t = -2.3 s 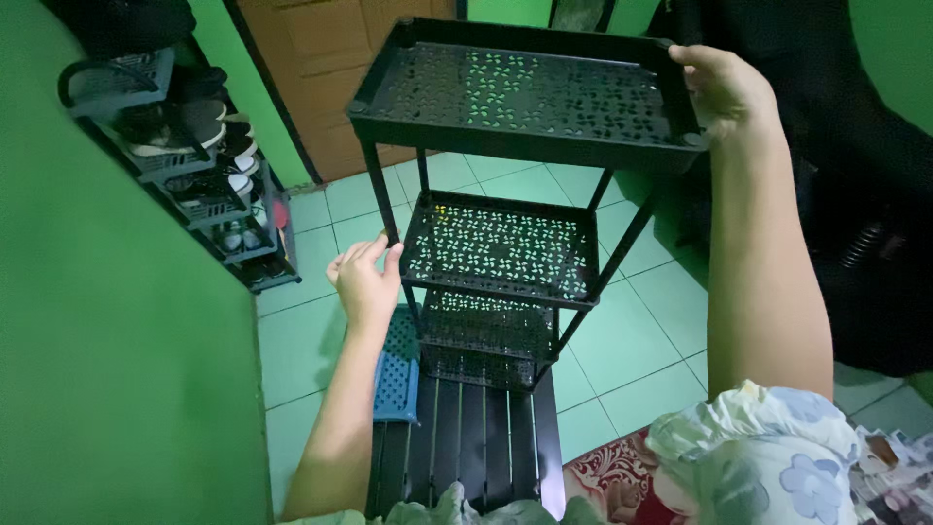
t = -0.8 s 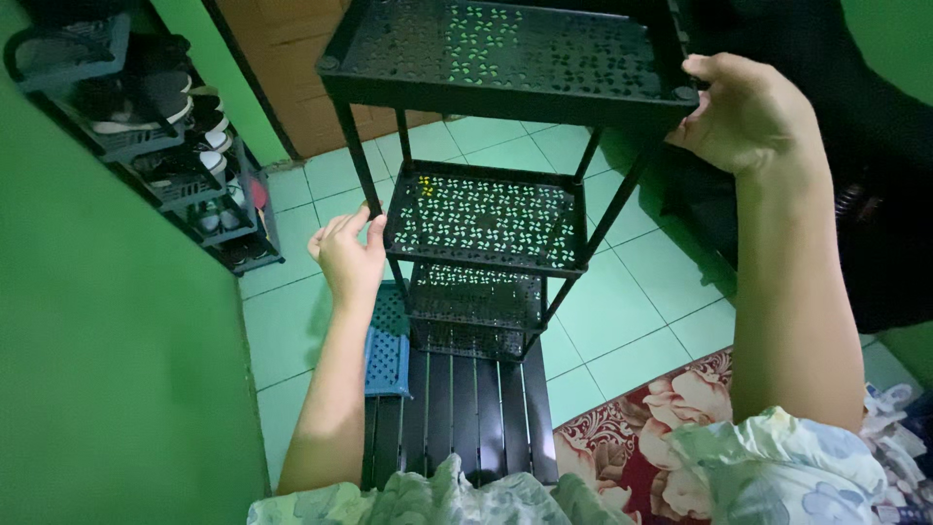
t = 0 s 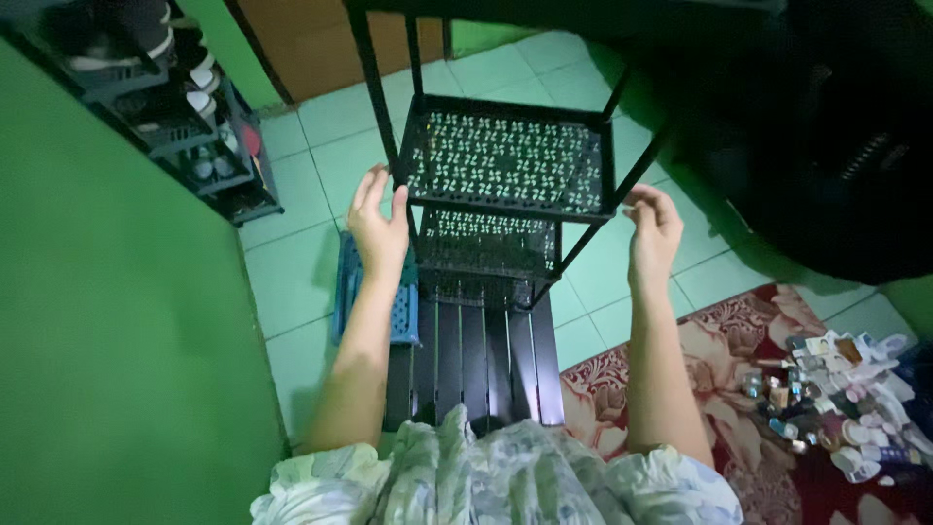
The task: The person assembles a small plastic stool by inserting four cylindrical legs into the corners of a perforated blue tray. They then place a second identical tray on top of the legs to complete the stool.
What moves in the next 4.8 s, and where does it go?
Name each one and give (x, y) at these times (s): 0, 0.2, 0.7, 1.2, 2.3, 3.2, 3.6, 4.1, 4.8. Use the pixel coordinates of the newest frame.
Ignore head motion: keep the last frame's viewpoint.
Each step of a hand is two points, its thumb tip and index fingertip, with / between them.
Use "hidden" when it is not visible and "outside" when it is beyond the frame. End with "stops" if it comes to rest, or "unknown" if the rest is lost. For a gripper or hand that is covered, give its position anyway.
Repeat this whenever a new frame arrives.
left hand: (402, 188)/(384, 171) (397, 196)/(387, 183) (399, 199)/(391, 185) (429, 298)/(384, 255) (449, 425)/(398, 383) (454, 415)/(408, 370) (440, 360)/(399, 309) (414, 224)/(389, 186) (425, 209)/(411, 192)
right hand: (640, 202)/(631, 189) (619, 218)/(619, 207) (607, 225)/(617, 209) (571, 289)/(601, 274) (490, 405)/(510, 364) (494, 397)/(514, 356) (492, 349)/(515, 318) (627, 259)/(652, 244) (627, 221)/(643, 209)

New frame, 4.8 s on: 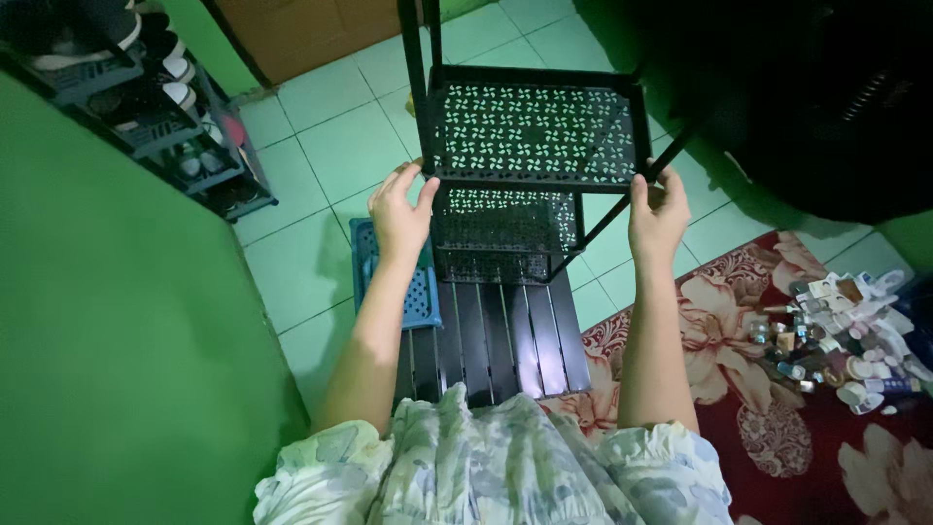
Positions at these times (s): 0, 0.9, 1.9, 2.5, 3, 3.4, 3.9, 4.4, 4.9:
left hand: (434, 181)/(418, 165) (435, 158)/(424, 162) (438, 155)/(418, 149) (436, 147)/(425, 150) (437, 149)/(417, 149) (434, 55)/outside outside outside outside
right hand: (637, 178)/(652, 165) (638, 169)/(641, 165) (635, 169)/(647, 160) (642, 164)/(646, 160) (639, 169)/(647, 161) (754, 55)/outside (762, 7)/outside (762, 7)/outside (768, 11)/outside

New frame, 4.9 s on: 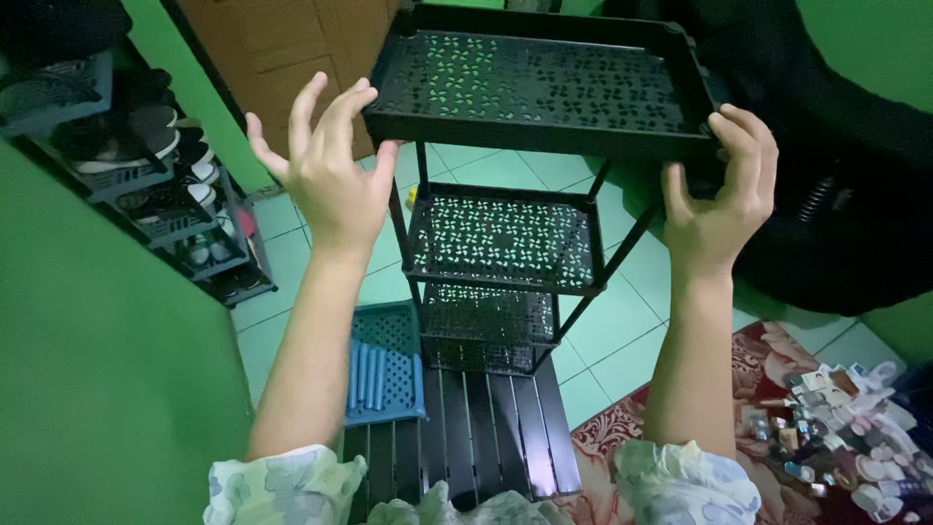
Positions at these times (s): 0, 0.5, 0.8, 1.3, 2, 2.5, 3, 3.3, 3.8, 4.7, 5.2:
blue perforated tray with loose legs: (382, 363) (382, 363) (382, 363) (382, 363) (382, 363) (382, 363) (382, 363) (382, 363) (364, 364) (393, 414) (415, 446)
left hand: (394, 140)/(372, 96) (399, 143)/(373, 101) (392, 144)/(374, 102) (405, 194)/(338, 154) (412, 265)/(409, 265) (415, 269)/(411, 266) (346, 361)/(302, 349) (344, 413)/(305, 406) (331, 435)/(300, 412) (346, 465)/(328, 427) (371, 432)/(355, 389)
right hand: (677, 165)/(711, 128) (675, 166)/(708, 128) (679, 161)/(711, 132) (680, 206)/(744, 170) (602, 288)/(603, 286) (602, 290)/(603, 289) (606, 371)/(616, 369) (478, 424)/(480, 426) (376, 396)/(373, 406) (416, 453)/(434, 464) (457, 476)/(480, 480)

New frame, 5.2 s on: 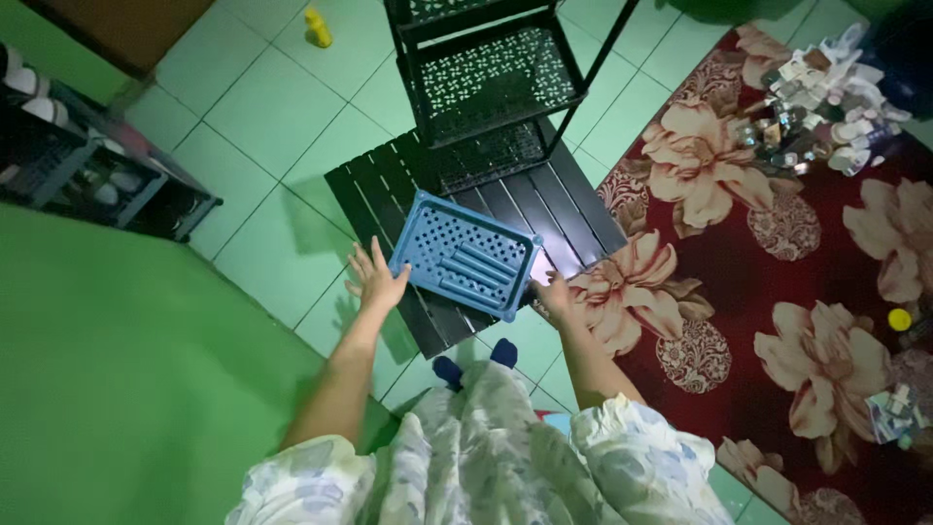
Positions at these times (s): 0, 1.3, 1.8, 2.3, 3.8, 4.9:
blue perforated tray with loose legs: (465, 255) (470, 239) (470, 236) (465, 242) (485, 248) (498, 243)
left hand: (410, 267)/(373, 235) (425, 265)/(413, 261) (426, 267)/(409, 259) (417, 242)/(405, 229) (429, 238)/(413, 231) (444, 275)/(424, 264)
right hand: (517, 262)/(537, 258) (526, 261)/(548, 260) (528, 261)/(548, 261) (521, 257)/(544, 254) (540, 201)/(542, 211) (547, 267)/(556, 266)

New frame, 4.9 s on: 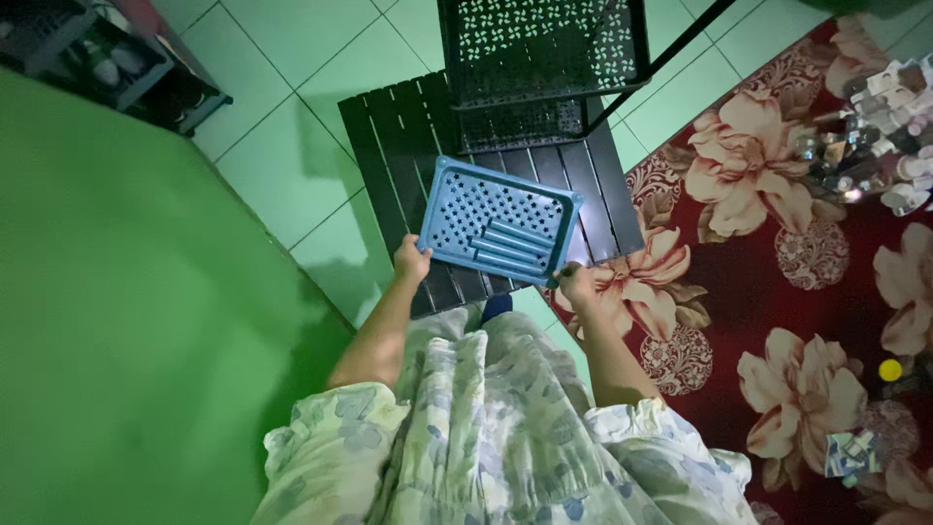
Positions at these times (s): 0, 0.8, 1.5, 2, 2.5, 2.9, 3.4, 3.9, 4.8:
blue perforated tray with loose legs: (499, 222) (426, 205) (347, 163) (368, 160) (383, 154) (385, 153) (403, 144) stops
blue perforated tray with corner holes and loose legs: hidden (535, 228) (496, 219) (504, 218) (538, 222) (542, 221) (551, 218) (567, 219) (562, 218)
left hand: (435, 242)/(417, 226) (391, 231)/(361, 224) (343, 213)/(325, 197) (369, 210)/(350, 195) (379, 209)/(363, 189) (385, 207)/(366, 194) (487, 236)/(472, 209) (504, 243)/(485, 228) (528, 263)/(505, 258)
right hand: (545, 260)/(554, 261) (473, 261)/(481, 268) (455, 229)/(446, 243) (501, 221)/(512, 234) (546, 242)/(565, 243) (545, 252)/(559, 250) (526, 265)/(536, 273) (545, 278)/(559, 291) (533, 274)/(535, 264)

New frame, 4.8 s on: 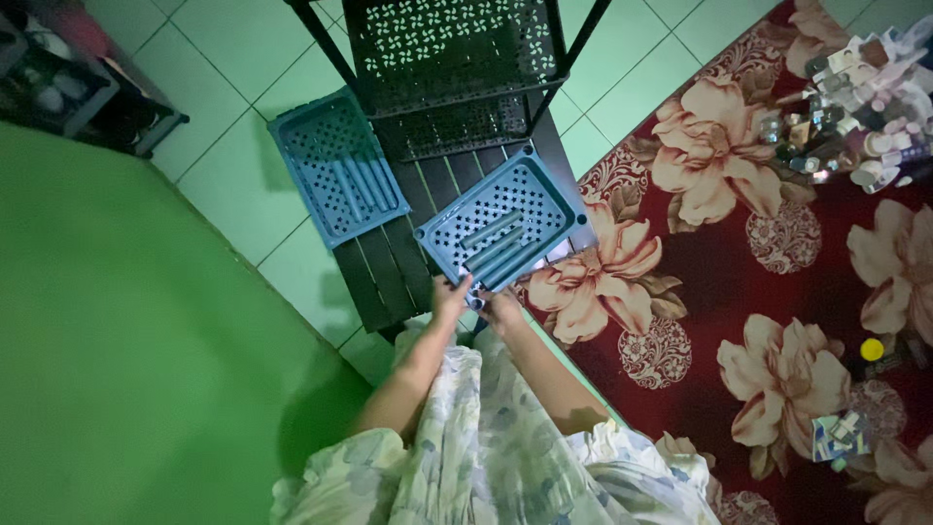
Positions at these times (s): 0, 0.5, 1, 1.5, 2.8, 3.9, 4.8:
blue perforated tray with corner holes and loose legs: (500, 226) (482, 235) (482, 237) (483, 243) (395, 229) (339, 156) (335, 151)
left hand: (472, 272)/(451, 267) (441, 277)/(427, 271) (434, 274)/(417, 264) (432, 275)/(415, 263) (291, 243)/(256, 241) (306, 302)/(291, 288) (375, 256)/(358, 230)
right hand: (472, 284)/(475, 273) (551, 227)/(568, 224) (544, 240)/(554, 240) (523, 203)/(537, 182) (456, 225)/(456, 238) (359, 172)/(360, 178) (437, 226)/(432, 226)

